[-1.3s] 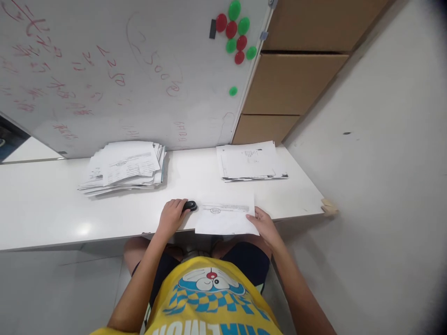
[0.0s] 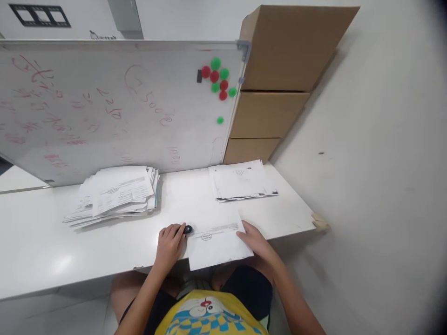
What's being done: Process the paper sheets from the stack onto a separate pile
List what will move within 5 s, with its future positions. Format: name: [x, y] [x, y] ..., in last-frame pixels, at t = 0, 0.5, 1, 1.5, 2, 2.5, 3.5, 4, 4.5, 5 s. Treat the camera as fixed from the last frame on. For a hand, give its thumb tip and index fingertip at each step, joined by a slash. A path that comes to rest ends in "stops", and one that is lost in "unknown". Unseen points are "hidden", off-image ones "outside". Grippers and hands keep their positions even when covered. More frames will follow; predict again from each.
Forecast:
paper sheets with round stamp: [218, 242] [237, 182] stops
paper sheet with printed table: [120, 190] [120, 190] [144, 200] [204, 208] [221, 220] [221, 216] [219, 207] [163, 172] [123, 197] [125, 194]
paper sheets with dark stripe: hidden hidden [121, 186] [121, 186] [122, 186] [239, 234] [240, 224] [195, 259] [146, 297] [222, 232]
left hand: [182, 235]/[186, 225] [148, 219]/[148, 205] [141, 213]/[151, 208] [140, 189]/[134, 174] [145, 187]/[146, 183] [209, 219]/[205, 217] [213, 224]/[215, 228] unknown
right hand: [239, 233]/[233, 224] [249, 179]/[257, 166] [177, 194]/[177, 192] [217, 208]/[218, 199] [236, 221]/[236, 213] unknown

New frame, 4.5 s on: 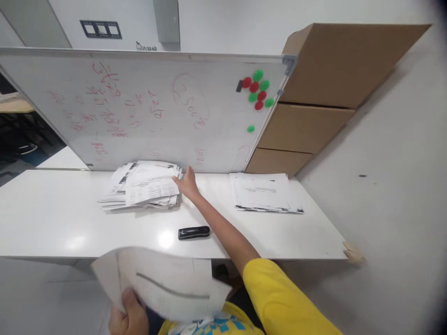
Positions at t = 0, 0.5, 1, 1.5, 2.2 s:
paper sheets with dark stripe: [164, 282] [243, 236] [254, 236] [247, 246] [243, 243]
left hand: [128, 293]/[130, 300] [218, 246]/[218, 246] [227, 230]/[224, 226] [214, 249]/[217, 248] [204, 234]/[205, 224]
right hand: [175, 179]/[186, 168] [266, 250]/[258, 244] [276, 235]/[272, 227] [266, 246]/[261, 243] [260, 247]/[257, 239]

